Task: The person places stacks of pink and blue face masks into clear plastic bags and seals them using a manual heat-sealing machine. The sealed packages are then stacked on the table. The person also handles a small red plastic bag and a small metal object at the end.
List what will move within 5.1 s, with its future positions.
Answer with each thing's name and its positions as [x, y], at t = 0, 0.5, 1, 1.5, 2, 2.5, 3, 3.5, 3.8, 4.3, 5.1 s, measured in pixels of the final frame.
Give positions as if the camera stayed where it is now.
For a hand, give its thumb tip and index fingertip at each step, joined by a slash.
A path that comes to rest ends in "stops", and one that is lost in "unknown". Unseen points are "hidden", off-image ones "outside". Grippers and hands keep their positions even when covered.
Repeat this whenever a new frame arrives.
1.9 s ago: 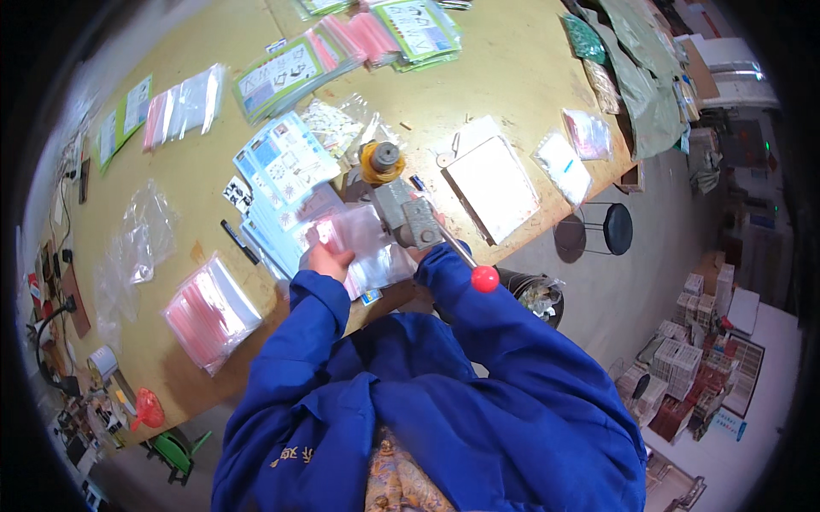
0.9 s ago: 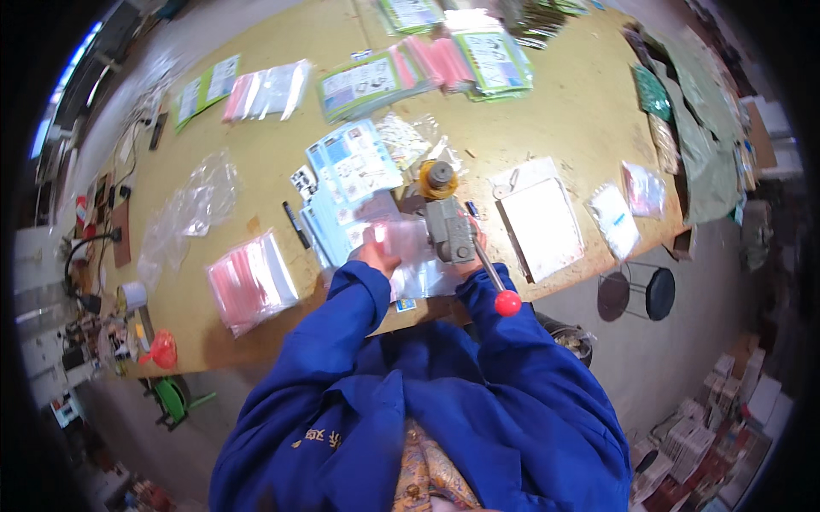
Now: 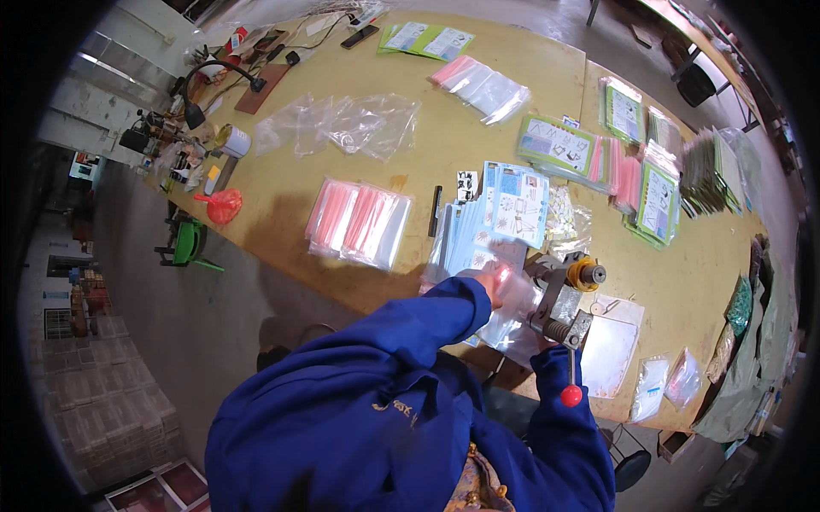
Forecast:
stack of clear zip bags with pink edges: [515, 311] [518, 311] [516, 306] [515, 308] [508, 311] [501, 315] [503, 332] [468, 361] [446, 310] [430, 169] [482, 97]
left hand: [497, 303]/[490, 291] [501, 303]/[495, 294] [512, 298]/[507, 289] [505, 302]/[501, 293] [496, 304]/[488, 295] [489, 307]/[481, 294] [482, 320]/[474, 307] [455, 378]/[471, 356] [426, 318]/[453, 292] [401, 156]/[407, 147] [457, 90]/[458, 72]
right hand: [544, 311]/[560, 302] [538, 311]/[555, 301] [537, 308]/[554, 298] [531, 313]/[549, 304] [522, 337]/[533, 325] [516, 342]/[527, 329] [535, 347]/[550, 339] [490, 371]/[498, 360] [487, 316]/[477, 298] [463, 198]/[472, 193] [505, 125]/[513, 120]

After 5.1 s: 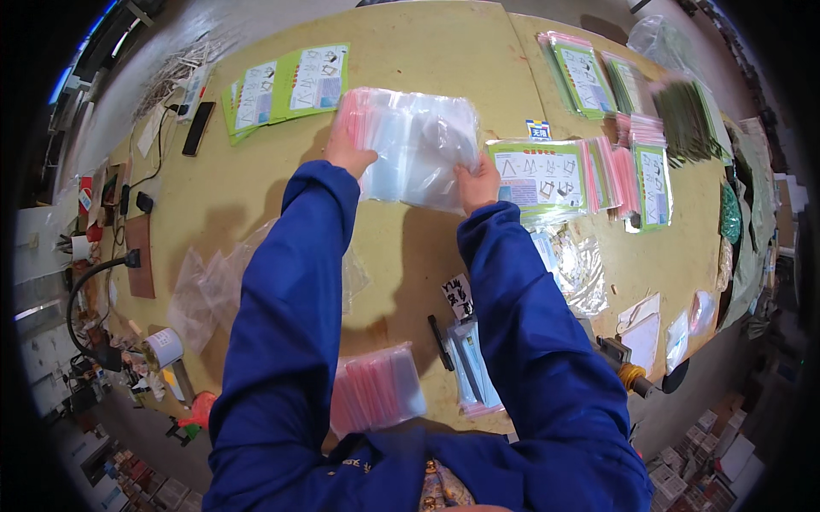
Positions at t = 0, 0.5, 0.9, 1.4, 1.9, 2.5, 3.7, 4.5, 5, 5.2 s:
stack of clear zip bags with pink edges: [413, 148] [419, 154] [412, 164] [417, 149] [417, 122] [413, 137] stops
stack of clear zip bags with pink edges: [387, 387] [387, 387] [387, 387] [387, 387] [387, 387] [387, 387] [397, 443] [438, 461] [437, 465] [438, 455]
clear plastic wrapper bag: [387, 387] [387, 387] [387, 387] [387, 387] [387, 387] [387, 387] [397, 443] [434, 450] stops
left hand: [371, 152]/[358, 121] [371, 155]/[354, 115] [370, 190]/[343, 170] [382, 159]/[374, 146] [372, 122]/[353, 99] [330, 279]/[322, 260] [376, 430]/[379, 436] [437, 452]/[436, 455] [434, 451]/[429, 455] [419, 454]/[414, 459]
right hand: [456, 169]/[462, 157] [438, 191]/[437, 158] [441, 229]/[460, 183] [443, 210]/[463, 177] [449, 169]/[459, 148] [465, 293]/[471, 276] [427, 445]/[422, 443] [442, 465]/[448, 454] [437, 459]/[441, 454] [463, 442]/[470, 440]

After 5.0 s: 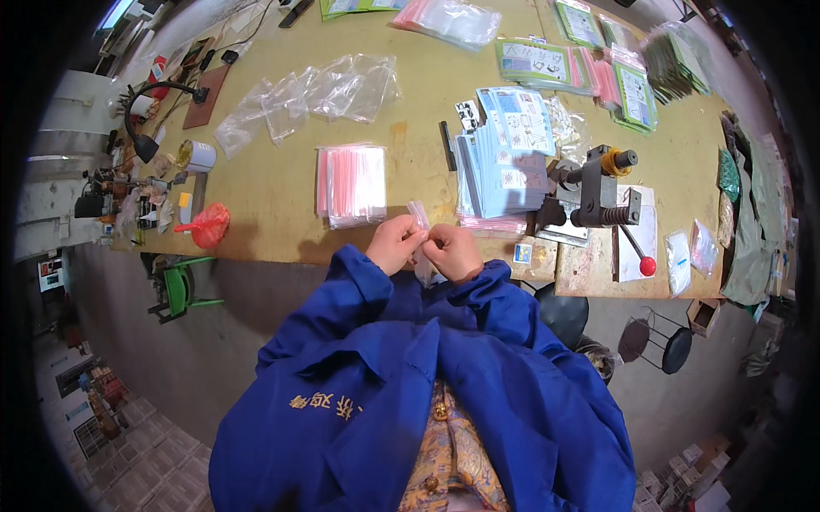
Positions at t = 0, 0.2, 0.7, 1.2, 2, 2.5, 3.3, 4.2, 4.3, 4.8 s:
stack of clear zip bags with pink edges: [424, 256] [428, 239] [427, 228] [412, 240] [407, 249] [409, 249] [444, 245] [513, 222] [498, 222] [422, 200]
clear plastic wrapper bag: [422, 237] [428, 234] [428, 225] [413, 241] [407, 250] [409, 251] [355, 238] [336, 114] [331, 117] [354, 114]
left hand: [425, 233]/[418, 241] [408, 230]/[402, 239] [416, 226]/[407, 230] [413, 241]/[411, 234] [364, 235]/[363, 218] [364, 234]/[363, 218] [299, 217]/[315, 222] [299, 135]/[300, 132] [311, 123]/[311, 120] [361, 202]/[383, 186]
right hand: [426, 241]/[430, 244] [456, 225]/[463, 231] [439, 226]/[441, 210] [444, 250]/[449, 224] [442, 264]/[446, 235] [440, 269]/[446, 241] [464, 263]/[464, 241] [523, 254]/[525, 239] [513, 250]/[519, 231] [446, 219]/[446, 201]

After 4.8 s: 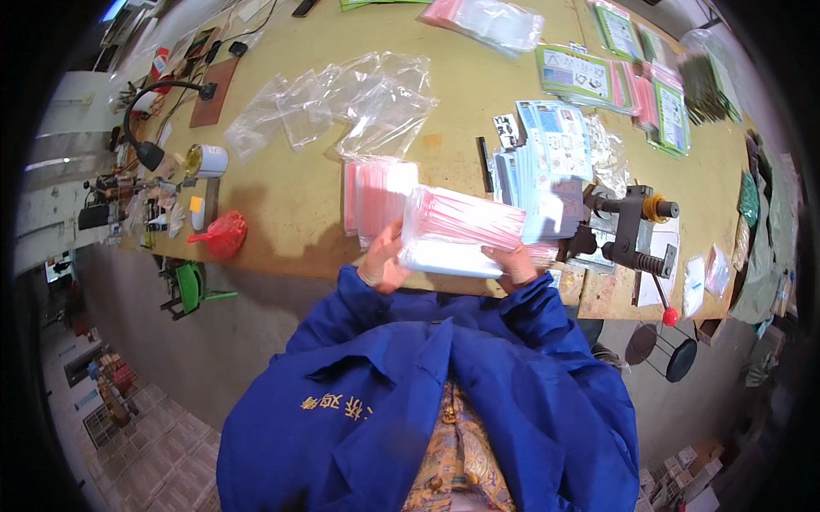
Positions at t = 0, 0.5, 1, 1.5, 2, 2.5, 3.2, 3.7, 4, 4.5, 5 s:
stack of clear zip bags with pink edges: [463, 233] [427, 253] [428, 275] [435, 275] [435, 272] [431, 280] [466, 275] [476, 248] [476, 262] [472, 296] [476, 345]
left hand: [401, 240]/[421, 214] [396, 260]/[406, 237] [405, 274]/[407, 247] [403, 260]/[415, 242] [406, 260]/[419, 242] [421, 241]/[449, 233] [410, 250]/[446, 245] [440, 255]/[438, 236] [444, 270]/[447, 257] [431, 297]/[446, 267] [430, 347]/[476, 314]
right hand: [484, 250]/[484, 229] [459, 301]/[468, 250] [466, 298]/[469, 266] [446, 320]/[440, 295] [456, 295]/[464, 264] [466, 284]/[461, 259] [493, 269]/[496, 255] [512, 269]/[515, 257] [503, 288]/[509, 266] [518, 304]/[515, 281] [554, 362]/[570, 301]

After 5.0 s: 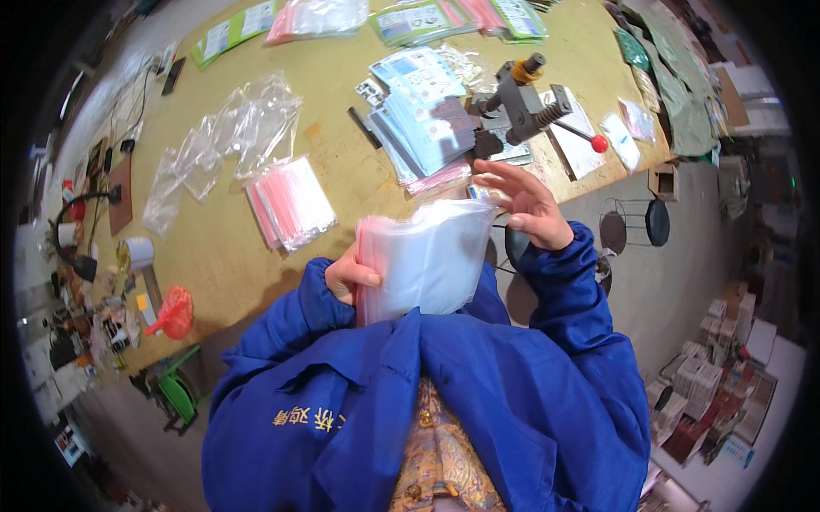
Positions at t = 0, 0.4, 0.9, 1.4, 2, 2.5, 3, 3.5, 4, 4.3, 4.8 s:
stack of clear zip bags with pink edges: [423, 262] [463, 269] [486, 220] [500, 192] [500, 181] [487, 173] [490, 167] [485, 166] [483, 167] [481, 166] [481, 156]
left hand: [375, 284]/[409, 237] [421, 272]/[457, 245] [463, 201]/[476, 198] [479, 179]/[485, 178] [484, 167]/[484, 165] [472, 161]/[459, 156] [464, 158]/[449, 153] [464, 158]/[446, 151] [469, 158]/[447, 147] [467, 156]/[442, 136] [466, 139]/[452, 110]
right hand: [504, 227]/[483, 167] [504, 264]/[492, 239] [509, 188]/[507, 191] [514, 155]/[515, 150] [521, 141]/[525, 135] [537, 172]/[539, 174] [548, 186]/[530, 193] [525, 182]/[522, 181] [527, 185]/[519, 185] [516, 184]/[507, 188] [518, 177]/[503, 180]

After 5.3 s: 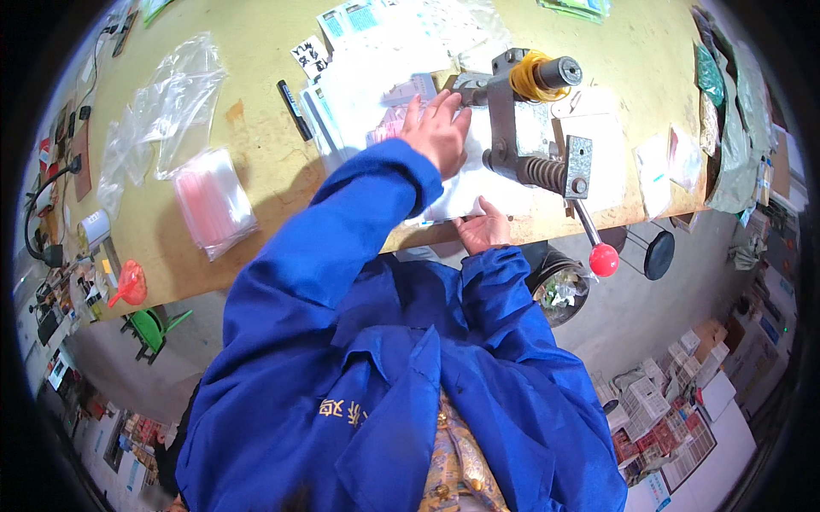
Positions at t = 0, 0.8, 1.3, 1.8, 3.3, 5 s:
stack of clear zip bags with pink edges: [448, 164] [442, 160] [447, 160] [446, 157] [442, 135] [454, 144]
metal press lever with red ball knob: [591, 233] [591, 233] [561, 226] [525, 214] hidden [584, 169]
left hand: [460, 160]/[466, 125] [458, 198]/[477, 175] [466, 198]/[479, 175] [461, 195]/[477, 172] [469, 140]/[485, 131] [438, 167]/[407, 161]
right hand: [483, 196]/[470, 189] [613, 227]/[608, 198] [547, 223]/[554, 212] [519, 198]/[529, 196] [491, 144]/[497, 126] [504, 152]/[514, 130]

